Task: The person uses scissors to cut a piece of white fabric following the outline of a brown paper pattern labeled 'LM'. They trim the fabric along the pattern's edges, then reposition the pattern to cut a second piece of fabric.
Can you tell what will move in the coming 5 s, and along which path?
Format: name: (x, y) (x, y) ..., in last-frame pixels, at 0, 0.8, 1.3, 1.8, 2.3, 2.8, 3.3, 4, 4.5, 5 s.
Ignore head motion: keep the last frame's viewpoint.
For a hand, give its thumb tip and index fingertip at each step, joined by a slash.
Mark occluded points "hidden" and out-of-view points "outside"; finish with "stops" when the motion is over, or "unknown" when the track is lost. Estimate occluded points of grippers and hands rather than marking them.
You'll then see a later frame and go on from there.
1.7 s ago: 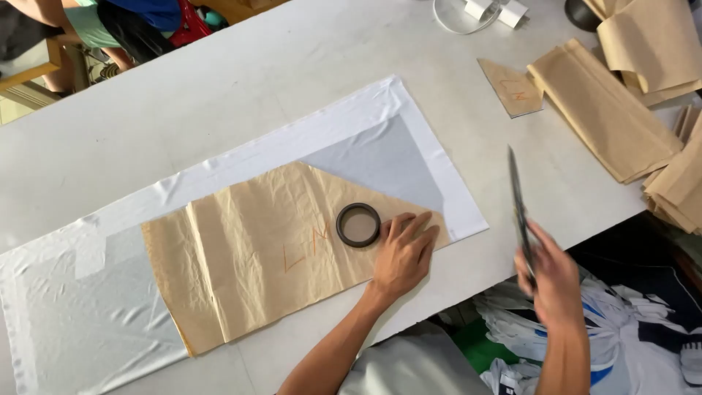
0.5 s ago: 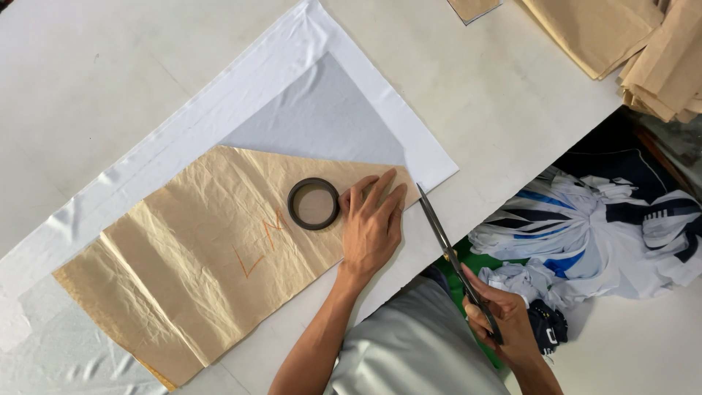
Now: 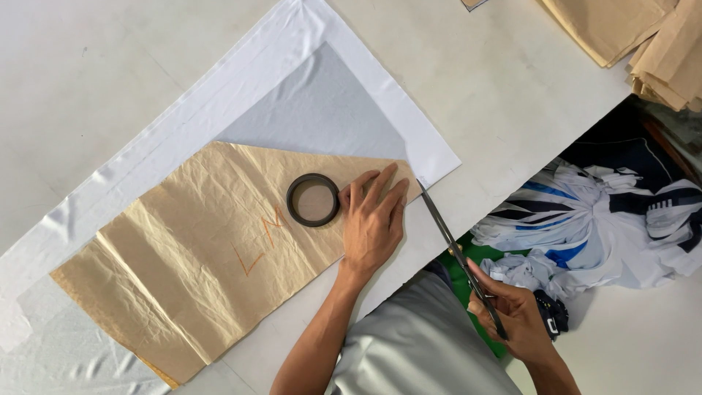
black tailor's scissors: (456, 250) (452, 243) (450, 237) (447, 235) (439, 230) (429, 224) (422, 218) (415, 206) (414, 196) (416, 187)
right hand: (470, 305)/(470, 259) (466, 297)/(465, 251) (464, 291)/(461, 248) (457, 292)/(457, 247) (446, 282)/(448, 239) (429, 281)/(440, 241) (416, 270)/(432, 230) (406, 258)/(424, 220) (403, 247)/(420, 212) (403, 232)/(418, 198)

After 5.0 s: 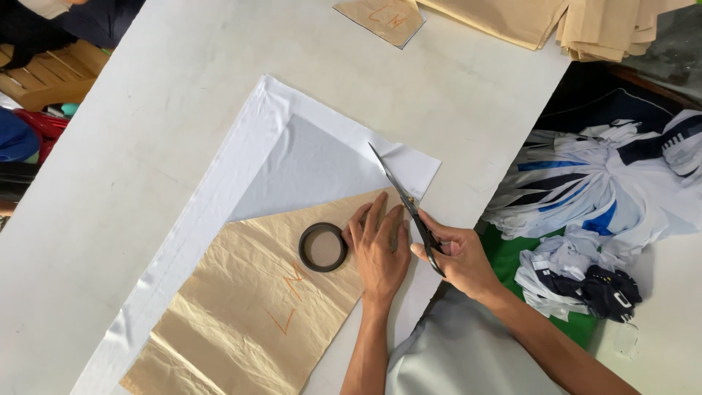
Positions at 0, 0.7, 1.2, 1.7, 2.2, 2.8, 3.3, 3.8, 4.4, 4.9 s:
black tailor's scissors: (411, 205) (406, 193) (405, 179) (402, 175) (459, 151) (490, 185) (490, 143) (479, 146) (460, 157) (460, 157)
small white fabric scrap: hidden (416, 167) (416, 167) (416, 167) (428, 157) (441, 121) stops
right hand: (413, 249)/(417, 214) (411, 233)/(415, 202) (409, 222)/(415, 189) (406, 216)/(409, 183) (461, 191)/(469, 156) (536, 210)/(507, 180) (543, 129)/(506, 129) (532, 135)/(490, 135) (511, 150)/(471, 146) (511, 157)/(469, 150)

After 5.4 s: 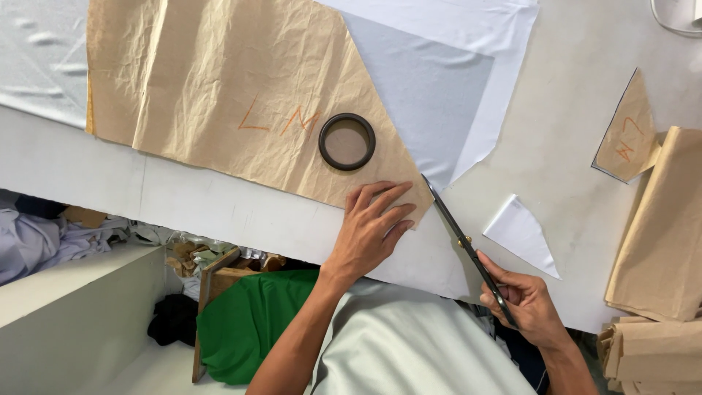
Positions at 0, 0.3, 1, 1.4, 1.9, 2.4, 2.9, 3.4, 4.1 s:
black tailor's scissors: (466, 244) (462, 236) (450, 222) (444, 215) (440, 204) (438, 194) (433, 186) (426, 177) (420, 166)
left hand: (410, 218)/(412, 211) (411, 215)/(412, 209) (409, 216)/(413, 208) (409, 216)/(413, 208) (409, 215)/(412, 207) (408, 214)/(412, 207) (408, 214)/(412, 205) (408, 213)/(412, 206) (357, 88)/(353, 68)
right hand: (480, 296)/(478, 252) (477, 286)/(473, 244) (465, 277)/(462, 237) (458, 267)/(456, 226) (456, 259)/(454, 218) (454, 248)/(451, 208) (448, 240)/(446, 200) (439, 228)/(437, 189) (434, 219)/(434, 181)

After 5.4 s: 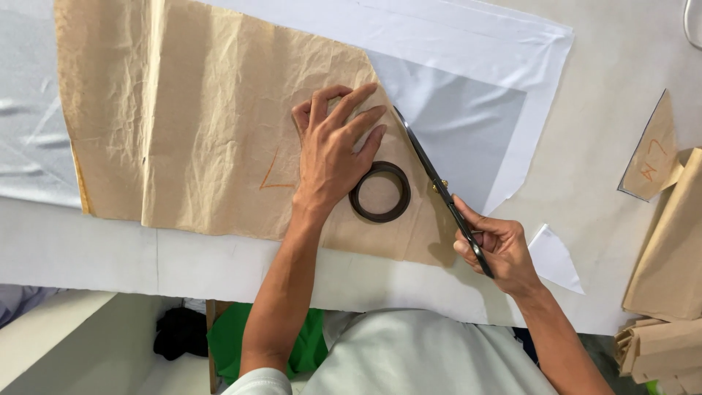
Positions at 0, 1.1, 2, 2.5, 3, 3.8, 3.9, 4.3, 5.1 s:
black tailor's scissors: (441, 187) (431, 167) (422, 150) (414, 133) (404, 119) (392, 95) (389, 87) (386, 77) (371, 46)
right hand: (458, 244)/(453, 204) (444, 226)/(443, 183) (438, 212)/(437, 168) (427, 195)/(428, 152) (418, 180)/(419, 139) (402, 155)/(406, 113) (399, 146)/(402, 105) (401, 136)/(402, 97) (383, 106)/(387, 63)

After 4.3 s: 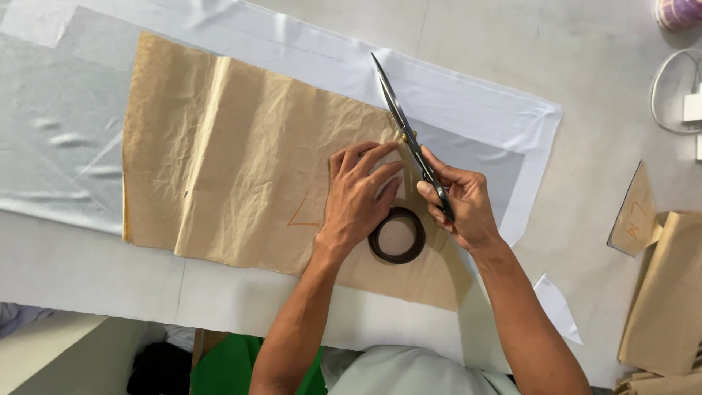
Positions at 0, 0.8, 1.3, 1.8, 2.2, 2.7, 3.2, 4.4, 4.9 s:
black tailor's scissors: (409, 136) (398, 111) (511, 223) (585, 300) (596, 315) (583, 297) (484, 270) (478, 161) (467, 134)
large brown paper pattern marked LM: (285, 181) (285, 181) (285, 181) (285, 181) (285, 181) (285, 181) (308, 179) (303, 246) (312, 248)
large triangular grey and white fabric piece: (483, 143) (483, 143) (483, 143) (468, 163) (482, 140) (514, 136) stops
left hand: (399, 176)/(403, 165) (395, 174)/(402, 167) (348, 112)/(354, 93) (484, 171)/(490, 161) (519, 155)/(525, 135) (353, 86)/(352, 77) (325, 100)/(320, 88) (314, 301)/(288, 290) (326, 287)/(291, 280)
right hand: (421, 186)/(421, 153) (406, 159)/(410, 124) (497, 277)/(519, 234) (561, 345)/(589, 313) (570, 354)/(596, 326) (559, 335)/(588, 306) (467, 327)/(493, 288) (523, 197)/(499, 164) (519, 163)/(486, 138)

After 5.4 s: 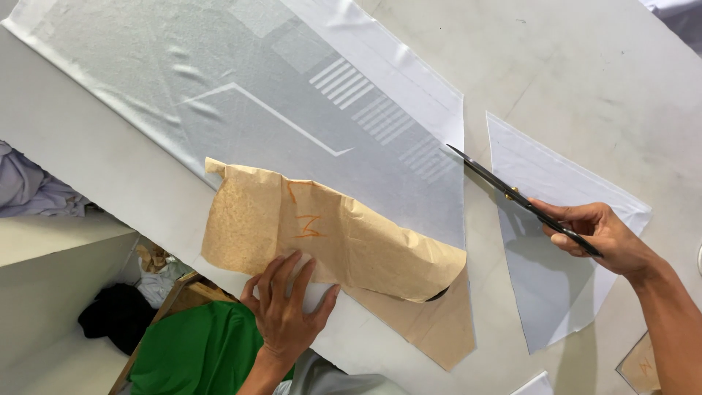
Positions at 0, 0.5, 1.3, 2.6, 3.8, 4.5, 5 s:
black tailor's scissors: (512, 194) (514, 195) (503, 188) (470, 157) (435, 122) (416, 106) (417, 107)
left hand: (338, 280)/(313, 264) (336, 279)/(314, 262) (335, 278)/(315, 264) (334, 276)/(314, 262) (330, 274)/(312, 259) (322, 284)/(311, 263) (315, 284)/(310, 266)
right hand: (552, 239)/(528, 205) (551, 243)/(531, 208) (536, 234)/(517, 198) (503, 201)/(487, 166) (467, 165)/(451, 133) (446, 149)/(433, 114) (445, 152)/(434, 117)

